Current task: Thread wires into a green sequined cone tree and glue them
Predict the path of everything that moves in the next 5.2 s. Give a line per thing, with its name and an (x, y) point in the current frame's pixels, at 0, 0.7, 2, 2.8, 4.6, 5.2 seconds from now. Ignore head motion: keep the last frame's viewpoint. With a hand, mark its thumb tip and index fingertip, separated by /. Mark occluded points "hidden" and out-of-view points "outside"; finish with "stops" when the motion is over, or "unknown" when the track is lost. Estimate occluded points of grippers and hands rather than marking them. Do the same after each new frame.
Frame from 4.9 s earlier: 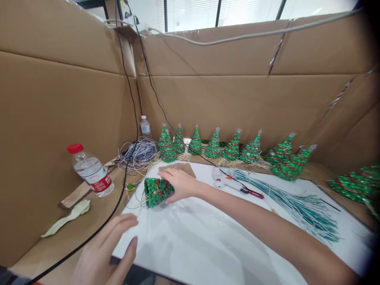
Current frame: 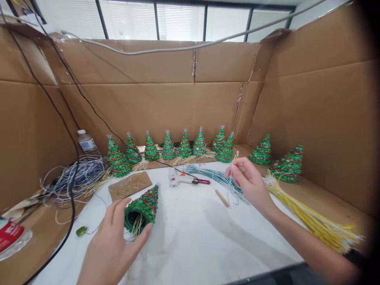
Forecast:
green sequined cone tree: (143, 211) (143, 218) (143, 220) (143, 220) (145, 207) (145, 206)
thin yellow wire: (232, 173) (220, 202) hidden (187, 200) (175, 196) (171, 198)
left hand: (146, 222)/(131, 202) (137, 233)/(137, 203) unknown
right hand: (231, 165)/(232, 169) (222, 188)/(222, 194) unknown

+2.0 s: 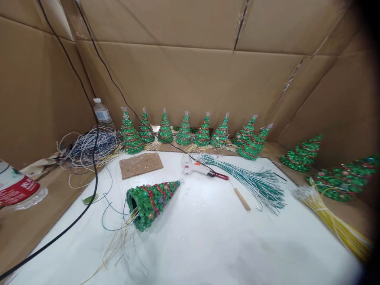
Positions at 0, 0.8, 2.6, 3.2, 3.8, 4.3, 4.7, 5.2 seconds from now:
green sequined cone tree: (150, 203) (150, 203) (152, 190) (152, 189) (154, 200) (157, 203) (158, 206) (158, 208)
thin yellow wire: hidden (213, 200) (192, 187) (186, 188) (200, 219) (200, 232) (198, 239) (195, 244)

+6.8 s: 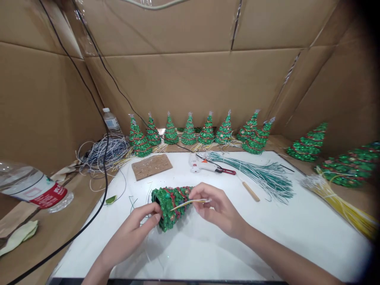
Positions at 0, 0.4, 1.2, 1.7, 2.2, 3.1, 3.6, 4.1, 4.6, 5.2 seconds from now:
green sequined cone tree: (172, 205) (167, 203) (161, 202) (161, 201) (162, 202) (165, 200) (166, 201) (166, 202) (166, 201) (170, 202)
thin yellow wire: (190, 202) (170, 192) (151, 211) (157, 204) (157, 208) hidden hidden hidden hidden hidden
left hand: (160, 213)/(162, 220) (157, 213)/(157, 212) (140, 228)/(143, 225) (157, 208)/(161, 206) (156, 210)/(159, 211) (161, 209)/(166, 211) (161, 210)/(167, 209) (160, 210)/(167, 209) (161, 209)/(168, 213) (162, 208)/(167, 213)
right hand: (196, 211)/(191, 202) (183, 185)/(177, 189) (162, 185)/(166, 186) (162, 191)/(160, 189) (164, 193)/(164, 193) (162, 198)/(156, 184) (162, 202)/(155, 184) (163, 200)/(156, 182) (164, 205)/(157, 179) (162, 204)/(160, 182)

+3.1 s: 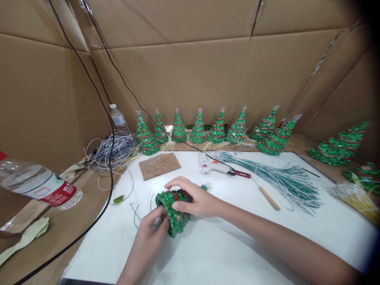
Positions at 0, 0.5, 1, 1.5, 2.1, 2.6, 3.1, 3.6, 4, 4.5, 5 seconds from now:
green sequined cone tree: (176, 209) (177, 209) (178, 210) (178, 209) (182, 211) (201, 212) (202, 208) (200, 207) (202, 210) (202, 211) (208, 214)
left hand: (170, 215)/(176, 217) (170, 216)/(177, 214) (170, 216)/(176, 214) (171, 215)/(178, 220) (172, 214)/(178, 220) (191, 213)/(191, 217) (195, 213)/(193, 222) (195, 213)/(194, 220) (192, 217)/(190, 222) (192, 217)/(191, 221) (193, 219)/(194, 221)
right hand: (173, 207)/(165, 189) (173, 211)/(165, 189) (173, 208)/(166, 186) (175, 213)/(166, 183) (173, 212)/(170, 186) (192, 212)/(186, 193) (192, 212)/(185, 193) (193, 218)/(184, 194) (191, 219)/(184, 195) (195, 210)/(186, 193) (252, 170)/(244, 164)

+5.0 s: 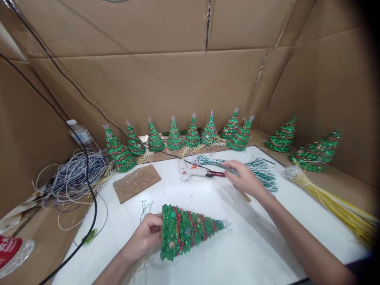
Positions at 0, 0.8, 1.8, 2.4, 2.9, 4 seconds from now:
white hot glue gun: (193, 171) (191, 169) (210, 210) (212, 225) (218, 240) (211, 224)
right hand: (224, 171)/(218, 166) (202, 173)/(198, 170) (212, 206)/(216, 203) (215, 202)/(218, 206) (219, 202)/(222, 210) (216, 201)/(219, 206)

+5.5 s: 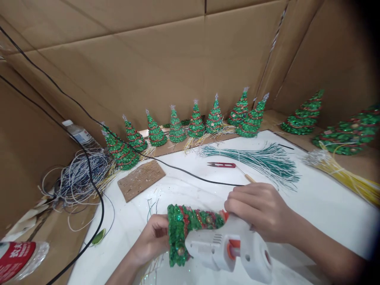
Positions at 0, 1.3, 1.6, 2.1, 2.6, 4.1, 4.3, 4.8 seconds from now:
white hot glue gun: (229, 248) (230, 242) (226, 209) (206, 181) (202, 185) (206, 188) stops
left hand: (182, 243)/(180, 247) (182, 247)/(181, 241) (182, 247)/(182, 247) (181, 246)/(184, 243) (179, 246)/(182, 238) (176, 242)/(178, 230) (179, 245)/(179, 231) (176, 243)/(178, 227)
right hand: (238, 205)/(233, 211) (238, 206)/(234, 207) (232, 189)/(234, 192) (223, 176)/(217, 173) (218, 178)/(211, 175) (325, 133)/(324, 139) (333, 133)/(330, 135) (332, 154)/(320, 143)

